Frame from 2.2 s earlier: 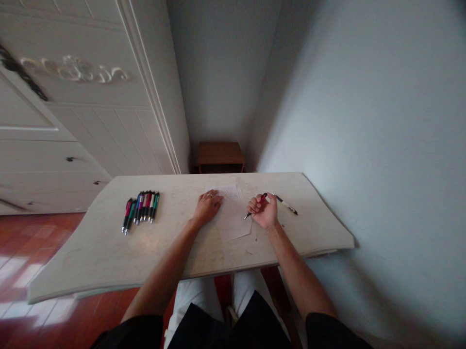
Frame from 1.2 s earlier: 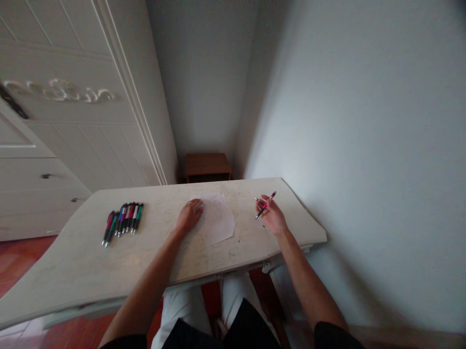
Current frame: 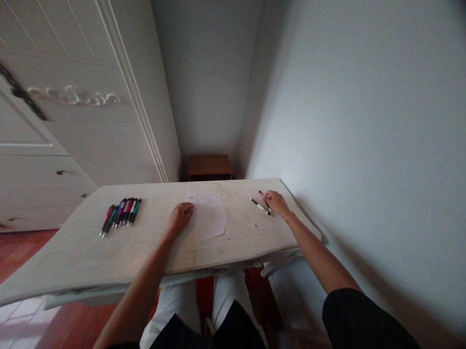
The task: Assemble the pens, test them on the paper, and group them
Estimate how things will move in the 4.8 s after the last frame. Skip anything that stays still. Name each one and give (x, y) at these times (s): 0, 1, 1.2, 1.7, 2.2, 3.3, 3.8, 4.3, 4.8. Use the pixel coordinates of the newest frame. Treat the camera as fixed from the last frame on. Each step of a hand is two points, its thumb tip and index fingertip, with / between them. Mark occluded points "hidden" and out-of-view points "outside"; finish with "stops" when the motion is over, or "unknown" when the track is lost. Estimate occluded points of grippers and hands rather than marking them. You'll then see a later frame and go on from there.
right hand: (263, 196)/(265, 197) (262, 200)/(264, 201) (260, 202)/(263, 200) (266, 196)/(268, 200) (266, 208)/(269, 206) (262, 209)/(266, 212) (262, 210)/(266, 208) (260, 203)/(263, 203) (261, 201)/(263, 202)

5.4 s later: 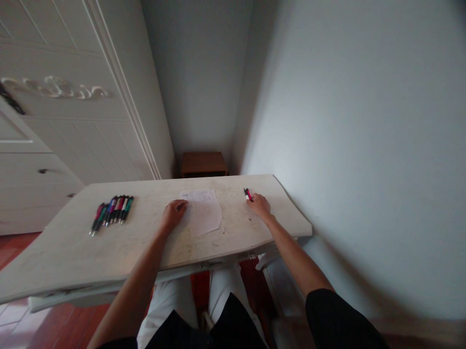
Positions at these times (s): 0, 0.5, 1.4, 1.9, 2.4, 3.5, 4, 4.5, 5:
purple pen barrel: (111, 208) (111, 208) (111, 208) (103, 214) (105, 210) hidden (172, 202) (193, 195) (195, 194)
left hand: (186, 205)/(189, 204) (182, 205)/(186, 204) (104, 227)/(105, 224) (103, 230)/(108, 231) (87, 232)/(93, 231) (169, 210)/(173, 205) (193, 200)/(197, 194) (196, 201)/(196, 192) (192, 200)/(191, 195)
right hand: (248, 200)/(250, 198) (257, 200)/(256, 201) (261, 208)/(260, 208) (261, 209)/(261, 208) (262, 208)/(261, 207) (243, 211)/(242, 212) (194, 202)/(198, 207) (203, 192)/(206, 201) (215, 187)/(218, 196)

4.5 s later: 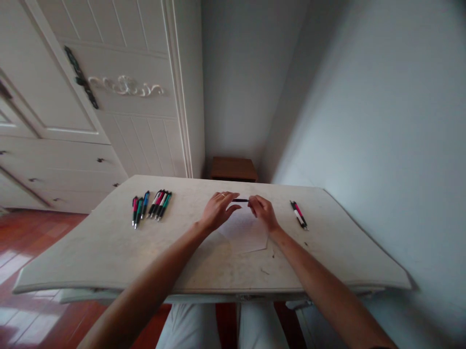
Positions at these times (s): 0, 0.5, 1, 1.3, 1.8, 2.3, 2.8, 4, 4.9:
black pen grip section: (244, 201) (253, 197) (250, 201) (248, 202) (243, 198) (244, 202) (244, 202) (238, 203) (241, 199)
left hand: (239, 206)/(239, 196) (235, 204)/(233, 199) (229, 200)/(228, 201) (226, 199)/(223, 205) (220, 192)/(217, 204) (223, 193)/(221, 203) (223, 194)/(221, 203) (223, 192)/(220, 194) (221, 189)/(220, 193)
right hand: (250, 197)/(250, 208) (263, 193)/(264, 204) (258, 196)/(258, 208) (256, 198)/(255, 209) (247, 205)/(248, 198) (251, 202)/(251, 206) (254, 198)/(253, 208) (265, 204)/(259, 203) (269, 203)/(262, 200)

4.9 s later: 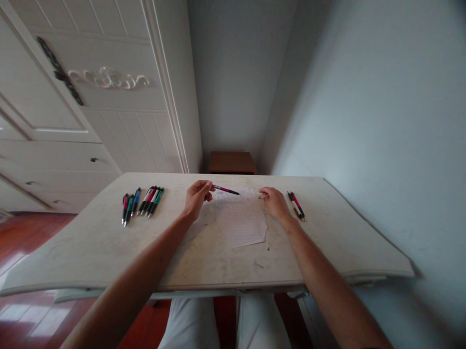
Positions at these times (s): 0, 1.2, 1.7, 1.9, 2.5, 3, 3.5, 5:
purple pen barrel: (221, 189) (230, 193) (224, 196) (228, 191) stops
black pen grip section: (234, 192) (244, 194) (238, 199) (241, 195) stops
left hand: (212, 183)/(211, 187) (222, 189)/(219, 196) (215, 185)/(215, 202) (222, 190)/(219, 185) (223, 192)/(220, 189) (222, 190)/(219, 193) (218, 188)/(217, 202) (219, 190)/(215, 203)
right hand: (264, 195)/(257, 192) (248, 190)/(248, 202) (243, 198)/(244, 202) (246, 196)/(247, 200) stops

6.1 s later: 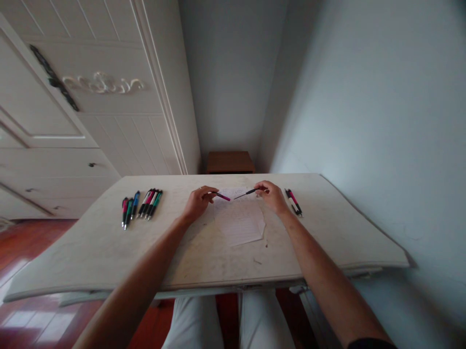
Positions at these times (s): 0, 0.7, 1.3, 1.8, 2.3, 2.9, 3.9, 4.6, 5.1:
purple pen barrel: (222, 196) (225, 201) (219, 197) (221, 197) (226, 209) stops
black pen grip section: (251, 191) (257, 187) (263, 190) stops
left hand: (214, 194)/(219, 193) (217, 199)/(221, 198) (216, 191)/(214, 185) (218, 192)/(216, 190) (221, 201)/(220, 200) stops
right hand: (256, 191)/(254, 189) (263, 185)/(259, 184) (266, 188)/(263, 183) (266, 189)/(263, 185) (263, 189)/(260, 185) (262, 191)/(260, 185) (249, 194)/(246, 191) (244, 200)/(241, 200) (248, 199)/(245, 200)

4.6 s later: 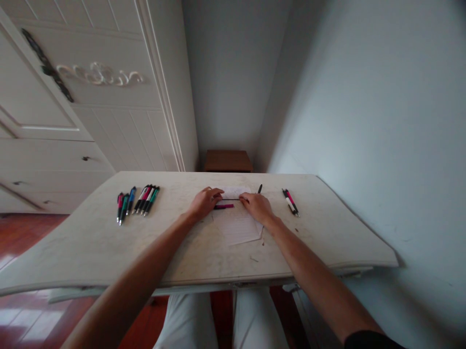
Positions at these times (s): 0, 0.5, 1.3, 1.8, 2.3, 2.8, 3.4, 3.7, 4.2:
left hand: (221, 198)/(224, 193) (219, 197)/(222, 194) (212, 194)/(210, 197) (215, 187)/(202, 202) (214, 189)/(204, 203) (217, 190)/(209, 203) (222, 199)/(224, 198) (219, 196)/(220, 196) (225, 199)/(226, 196)
right hand: (242, 199)/(238, 199) (245, 198)/(243, 199) (262, 186)/(265, 190) (257, 179)/(269, 195) (245, 191)/(256, 203) (245, 192)/(247, 201) (242, 202)/(240, 200) (241, 202)/(240, 202) (237, 197)/(236, 199)

